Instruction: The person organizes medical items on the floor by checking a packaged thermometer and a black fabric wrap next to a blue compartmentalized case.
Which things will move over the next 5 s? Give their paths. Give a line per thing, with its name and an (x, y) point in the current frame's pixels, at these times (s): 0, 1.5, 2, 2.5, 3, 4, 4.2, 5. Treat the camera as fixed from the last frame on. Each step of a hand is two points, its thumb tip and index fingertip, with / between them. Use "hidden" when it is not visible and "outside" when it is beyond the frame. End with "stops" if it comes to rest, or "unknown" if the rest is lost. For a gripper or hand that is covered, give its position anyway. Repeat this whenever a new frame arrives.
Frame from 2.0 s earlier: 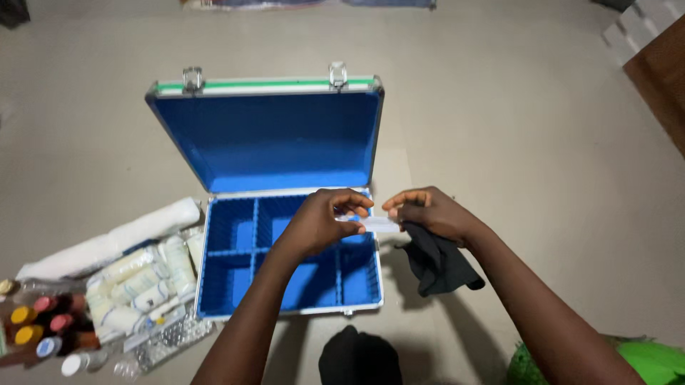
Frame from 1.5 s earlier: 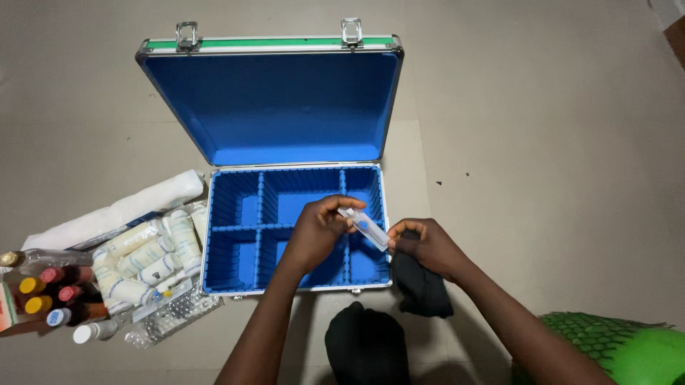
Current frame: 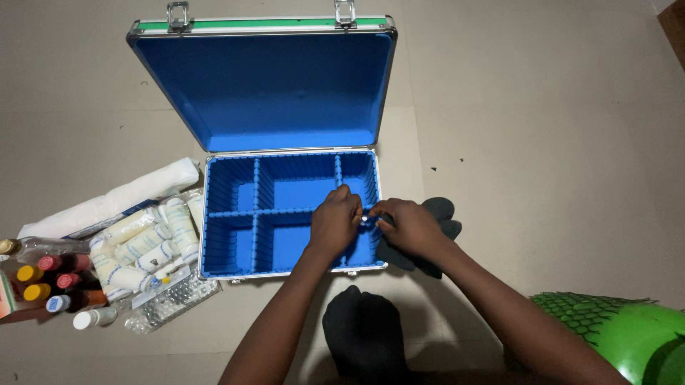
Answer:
black cloth: (420, 244) (365, 231) (277, 224) (280, 247) (292, 249) (296, 244) (305, 233) outside
slim white packet with yellow part: (161, 286) (161, 286) (161, 286) (161, 286) (174, 267) (160, 244) (165, 205) outside
left hand: (356, 215)/(355, 215) (354, 214)/(352, 195) (247, 212)/(256, 192) (167, 260)/(164, 254) (179, 274)/(154, 264) (159, 241)/(159, 235) (114, 219)/(131, 208) unknown
right hand: (378, 226)/(373, 216) (340, 169)/(338, 166) (255, 174)/(257, 164) (275, 225)/(282, 221) (282, 232)/(290, 223) (287, 219)/(292, 210) (296, 206)/(298, 197) unknown

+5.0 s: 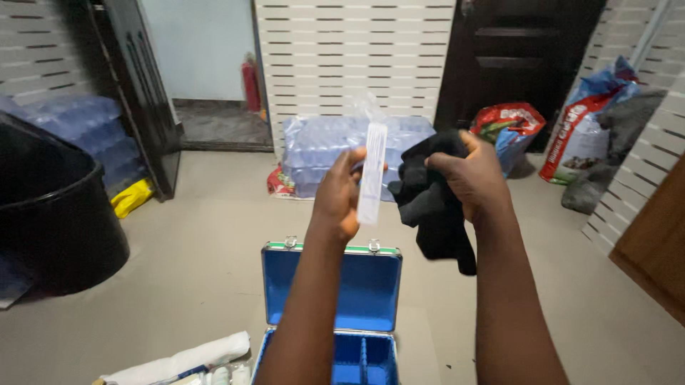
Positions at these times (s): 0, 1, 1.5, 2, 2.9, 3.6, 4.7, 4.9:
black cloth: (435, 203) (431, 204) (401, 219) (417, 204) (385, 232) (430, 224) (359, 237) (361, 248)
slim white packet with yellow part: (372, 173) (401, 202) (407, 146) (385, 213) (372, 155) (385, 179) (326, 162) (322, 169)
left hand: (355, 150)/(374, 153) (408, 163)/(426, 162) (379, 153)/(399, 157) (398, 162)/(411, 161) (359, 150)/(374, 153) (375, 152)/(390, 154) (316, 158)/(325, 158) (308, 157)/(321, 161)
right hand: (426, 165)/(427, 152) (443, 147)/(443, 142) (401, 167)/(400, 162) (418, 151)/(421, 149) (369, 188)/(372, 182) (414, 189)/(421, 181) (365, 216)/(339, 192) (362, 224)/(333, 207)

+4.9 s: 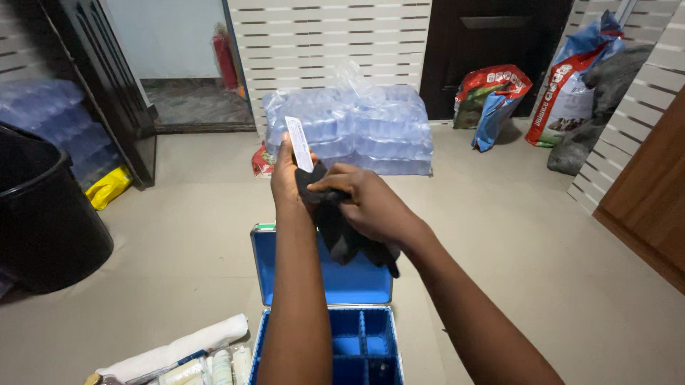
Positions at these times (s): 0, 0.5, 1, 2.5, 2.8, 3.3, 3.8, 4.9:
black cloth: (342, 227) (404, 224) (416, 180) (415, 184) (410, 184) (390, 208) (394, 226) (398, 214)
slim white packet with yellow part: (300, 145) (340, 157) (365, 161) (396, 162) (394, 166) (361, 168) (331, 165) (369, 168)
left hand: (283, 134)/(296, 137) (324, 130)/(330, 129) (367, 134)/(361, 129) (396, 132)/(404, 141) (393, 135)/(401, 148) (347, 131)/(357, 138) (309, 138)/(320, 138) (352, 137)/(359, 137)
right hand: (342, 202)/(311, 186) (392, 194)/(365, 185) (412, 136)/(410, 130) (411, 131)/(412, 133) (412, 130)/(415, 131) (372, 156)/(379, 158) (358, 190)/(363, 185) (380, 167)/(383, 167)

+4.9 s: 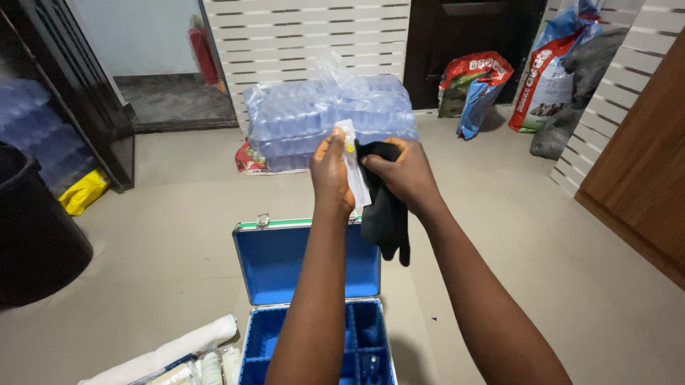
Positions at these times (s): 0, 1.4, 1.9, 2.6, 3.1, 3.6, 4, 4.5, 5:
black cloth: (384, 209) (410, 201) (389, 207) (385, 200) (392, 198) (401, 220) (419, 225) (373, 240) (373, 241)
slim white packet with yellow part: (354, 164) (357, 167) (351, 175) (364, 182) (365, 176) (344, 176) (321, 168) (345, 186) (320, 170)
left hand: (335, 132)/(343, 133) (366, 131)/(369, 147) (341, 135)/(340, 142) (361, 124)/(358, 130) (352, 109)/(354, 118) (299, 120)/(309, 136) (281, 141)/(301, 145) (317, 141)/(339, 138) (291, 150)/(310, 139)
right hand: (365, 162)/(367, 162) (394, 142)/(395, 140) (364, 156)/(365, 151) (368, 142)/(372, 142) (364, 140)/(365, 141) (366, 186)/(356, 171) (382, 202)/(374, 190) (360, 174)/(340, 157) (365, 199)/(332, 189)

